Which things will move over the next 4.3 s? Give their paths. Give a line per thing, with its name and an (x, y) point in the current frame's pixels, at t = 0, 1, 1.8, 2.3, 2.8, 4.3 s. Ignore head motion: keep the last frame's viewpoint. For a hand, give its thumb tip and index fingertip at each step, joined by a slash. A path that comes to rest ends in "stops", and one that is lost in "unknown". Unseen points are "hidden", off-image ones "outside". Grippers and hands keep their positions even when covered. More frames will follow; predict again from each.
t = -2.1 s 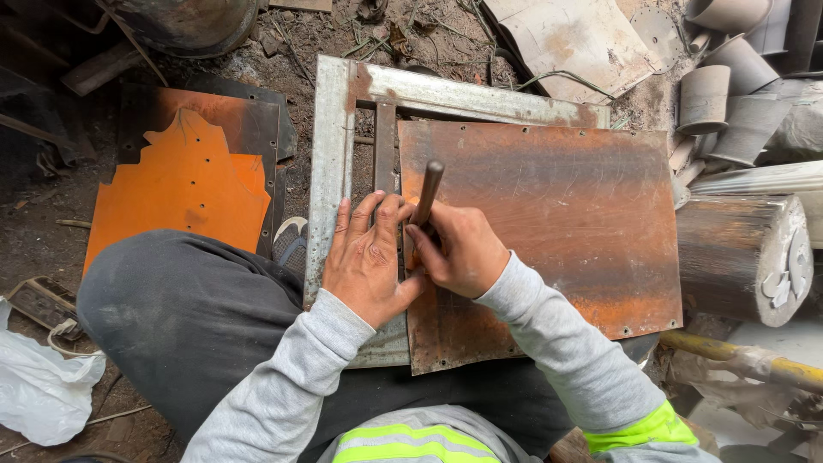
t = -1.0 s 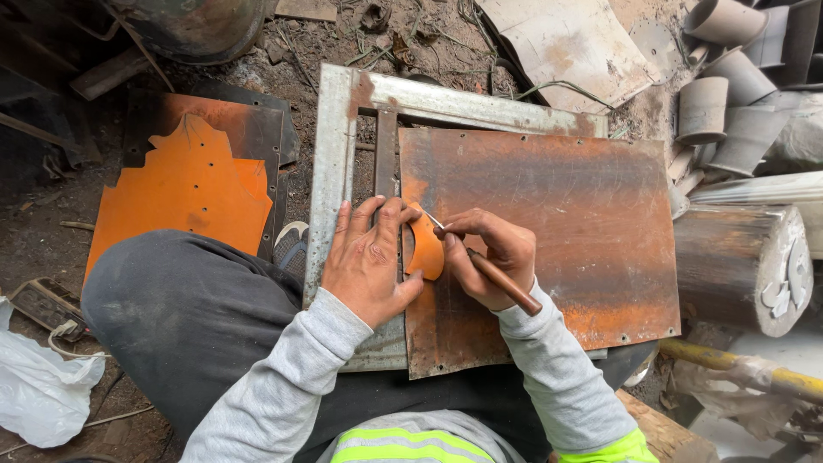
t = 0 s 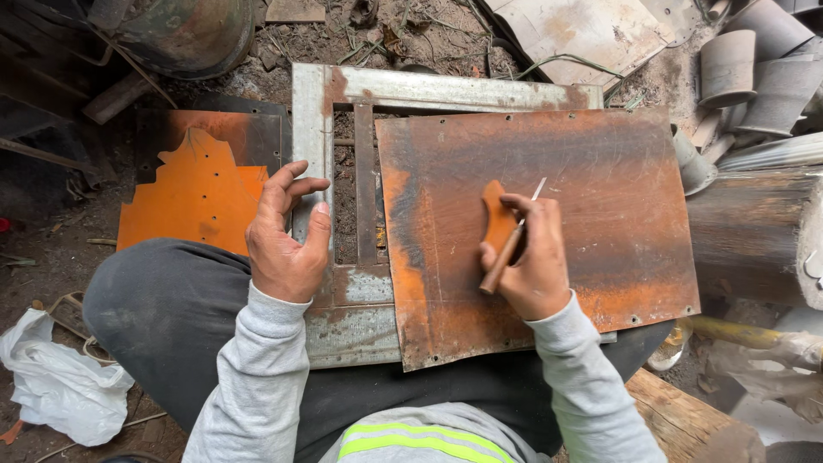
rusty rectangular metal sheet: (535, 231) (535, 231) (551, 224) (532, 228) (515, 234) (520, 228)
small curved orange template: (499, 221) (482, 248) (490, 232) (464, 244) (442, 250) (435, 241)
wooden-handled scribing awl: (508, 247) (507, 259) (502, 279) (473, 286) (470, 291) (457, 283)
left hand: (322, 206)/(303, 165) (359, 167)/(360, 131) (406, 154)/(413, 118) (379, 160)/(390, 133) (384, 202)/(391, 190) (384, 231)/(402, 222)
right hand: (481, 242)/(509, 196) (509, 246)/(497, 228) (487, 265)/(493, 241) (452, 280)/(465, 250) (448, 299)/(451, 251) (437, 285)/(436, 247)

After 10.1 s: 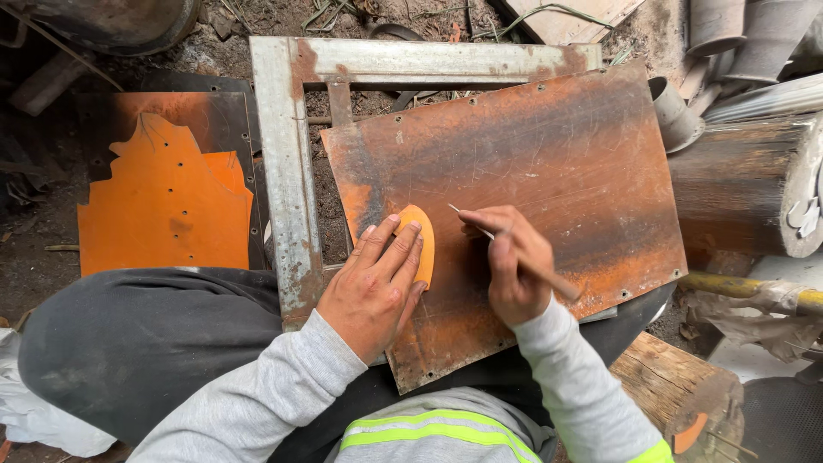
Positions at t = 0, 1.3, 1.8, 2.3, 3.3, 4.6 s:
small curved orange template: (420, 244) (423, 241) (419, 247) (418, 250) (418, 247) (407, 223)
wooden-handled scribing awl: (521, 256) (486, 223) (494, 298) (475, 361) (462, 350) (435, 139)
right hand: (494, 231)/(468, 211) (453, 208)/(437, 211) (465, 271)/(449, 266) (452, 326)/(440, 316) (432, 317)/(424, 309) (394, 174)/(402, 189)

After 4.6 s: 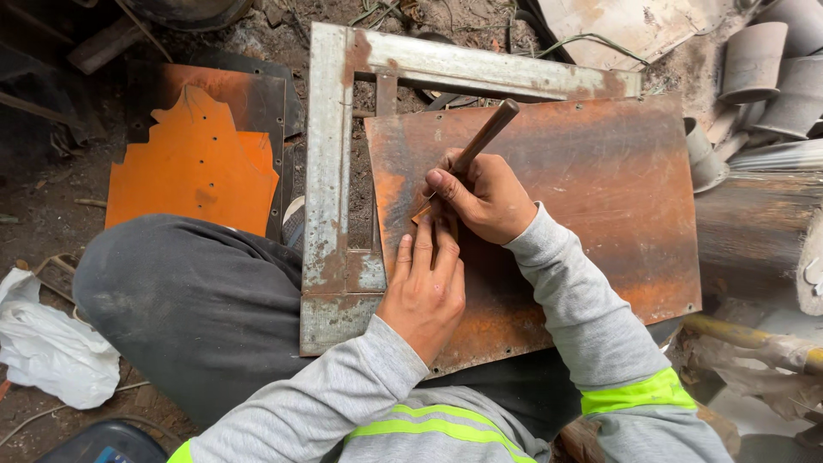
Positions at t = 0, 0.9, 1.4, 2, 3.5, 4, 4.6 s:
small curved orange template: (435, 226) (440, 227) (445, 244) (443, 245) (440, 246) (439, 231) (442, 240)
wooden-handled scribing awl: (472, 150) (497, 151) (533, 173) (485, 219) (492, 250) (448, 305) (443, 315)
left hand: (447, 277)/(441, 237) (449, 278)/(443, 234) (438, 279)/(443, 235) (436, 287)/(418, 209) (435, 290)/(420, 215) (434, 299)/(418, 216) (427, 286)/(419, 217)
right hand: (429, 178)/(433, 194) (455, 169)/(460, 187) (489, 171)/(482, 180) (447, 242)/(455, 252) (449, 248)/(452, 248) (429, 279)/(418, 253) (433, 298)/(438, 288)

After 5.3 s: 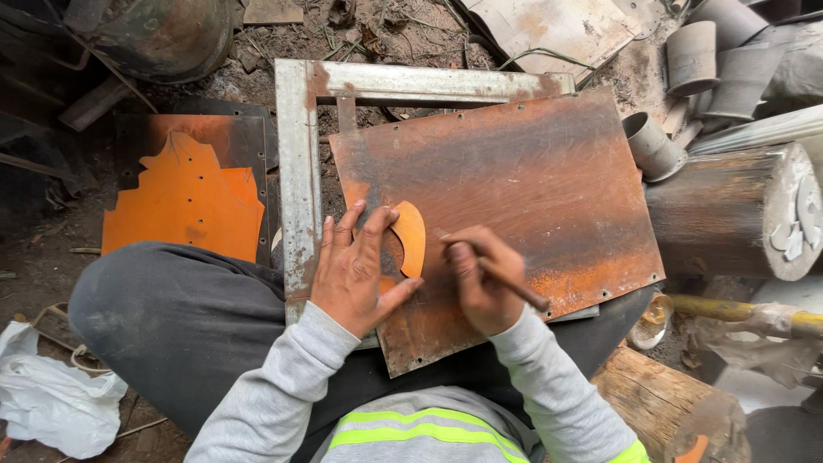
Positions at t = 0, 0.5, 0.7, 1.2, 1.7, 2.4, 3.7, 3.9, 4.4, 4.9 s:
small curved orange template: (411, 238) (420, 236) (439, 245) (469, 208) (460, 215) stops
wooden-handled scribing awl: (499, 277) (530, 274) (518, 279) (486, 246) (478, 254) stops
left hand: (417, 283)/(389, 210) (399, 272)/(392, 248) (398, 241)/(416, 223) (412, 170)/(434, 158) (407, 183)/(432, 175) (415, 188)/(438, 180) stops
right hand: (452, 248)/(447, 244) (504, 234)/(496, 226) (487, 254)/(502, 233) (463, 244)/(478, 212) (459, 247)/(464, 223) (448, 251)/(456, 225) stops

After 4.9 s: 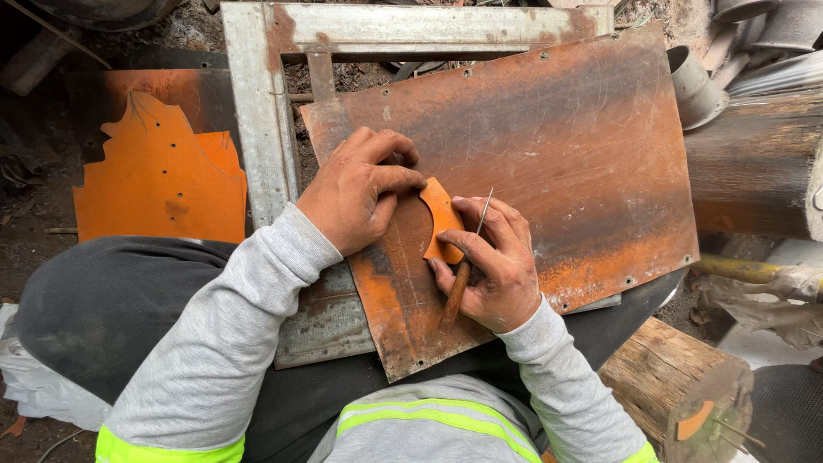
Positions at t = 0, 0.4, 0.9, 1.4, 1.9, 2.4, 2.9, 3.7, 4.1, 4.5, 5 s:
wooden-handled scribing awl: (464, 265) (464, 267) (463, 267) (464, 266) (462, 267) (467, 266) (514, 194) (510, 237) (502, 325) (491, 342) (473, 334)
left hand: (394, 188)/(421, 182) (393, 191)/(420, 183) (392, 191)/(420, 182) (392, 189)/(419, 181) (390, 190)/(417, 179) (434, 257)/(436, 214) (440, 263)/(432, 222) (438, 265)/(431, 225) (435, 266)/(426, 223) (435, 271)/(425, 226) (425, 259)/(422, 219)
right hand: (435, 263)/(443, 235) (436, 264)/(443, 236) (436, 264)/(442, 236) (434, 266)/(440, 237) (434, 266)/(440, 237) (443, 264)/(446, 231) (471, 180)/(462, 179) (479, 210)/(463, 210) (479, 285)/(469, 280) (471, 306)/(461, 300) (442, 302)/(433, 293)

